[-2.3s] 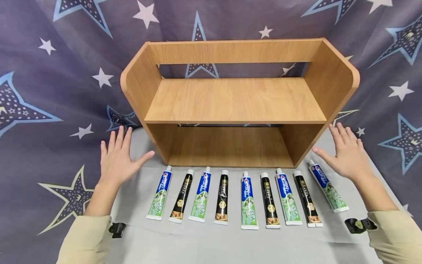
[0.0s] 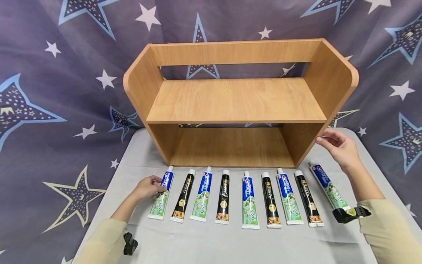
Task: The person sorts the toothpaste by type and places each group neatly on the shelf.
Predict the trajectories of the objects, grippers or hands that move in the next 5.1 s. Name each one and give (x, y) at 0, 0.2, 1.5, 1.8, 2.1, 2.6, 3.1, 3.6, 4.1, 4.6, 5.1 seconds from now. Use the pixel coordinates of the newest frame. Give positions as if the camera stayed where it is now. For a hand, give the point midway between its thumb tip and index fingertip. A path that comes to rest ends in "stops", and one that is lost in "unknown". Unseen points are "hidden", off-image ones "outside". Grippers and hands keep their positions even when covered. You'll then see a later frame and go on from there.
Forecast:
blue and green Crest toothpaste tube: (162, 194) (162, 193) (167, 192) (167, 189) (168, 187) (170, 181) (170, 181) (169, 178) (169, 173) (172, 169) (178, 164)
left hand: (160, 185) (160, 186) (164, 185) (165, 183) (167, 180) (169, 175) (169, 173) (168, 169) (169, 163) (171, 158) (178, 151)

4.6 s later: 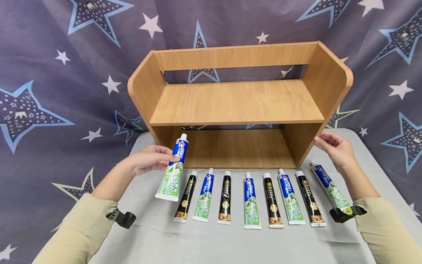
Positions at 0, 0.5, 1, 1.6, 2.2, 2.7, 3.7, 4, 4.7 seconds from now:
blue and green Crest toothpaste tube: (174, 168) (180, 162) (183, 144) (184, 113) (187, 100) (182, 101) stops
left hand: (174, 159) (180, 151) (183, 134) (177, 105) (179, 93) (172, 93) (175, 99) (172, 103) (166, 134)

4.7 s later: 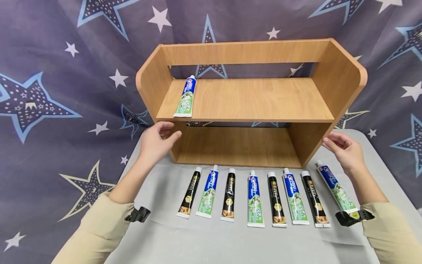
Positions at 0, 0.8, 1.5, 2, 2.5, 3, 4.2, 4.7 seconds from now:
black and gold toothpaste tube: (190, 193) (190, 193) (190, 193) (190, 193) (192, 192) (192, 193) (195, 178) (199, 167)
left hand: (172, 129) (182, 170) (184, 181) (188, 185) (191, 186) (190, 188) (193, 173) (197, 164)

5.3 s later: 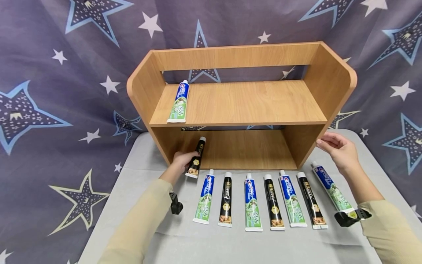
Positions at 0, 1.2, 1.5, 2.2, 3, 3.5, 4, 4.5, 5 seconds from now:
black and gold toothpaste tube: (196, 158) (193, 148) (193, 148) (191, 150) stops
left hand: (191, 155) (190, 145) (187, 148) (186, 149) (193, 162) (194, 176) (201, 188) (203, 191) (205, 192)

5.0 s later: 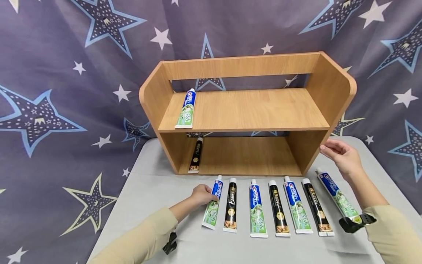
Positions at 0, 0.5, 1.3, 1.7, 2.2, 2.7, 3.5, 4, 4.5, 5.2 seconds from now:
blue and green Crest toothpaste tube: (213, 203) (213, 206) (207, 198) (207, 191) (207, 184) (207, 180) (208, 171) (210, 165) (215, 151) (222, 120)
left hand: (210, 197) (210, 199) (205, 192) (204, 185) (203, 179) (203, 174) (204, 163) (206, 156) (211, 143) (216, 114)

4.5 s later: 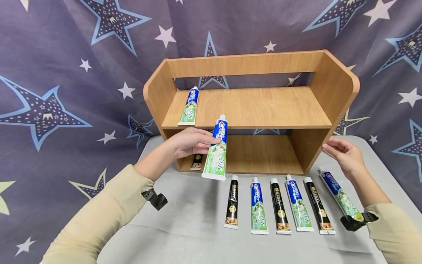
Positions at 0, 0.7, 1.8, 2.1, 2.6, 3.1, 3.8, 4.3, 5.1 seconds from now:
blue and green Crest toothpaste tube: (218, 148) (224, 117) (222, 105) stops
left hand: (213, 140) (219, 112) (209, 96) (211, 97) (212, 99) (211, 103) (205, 143) (219, 176) (229, 192)

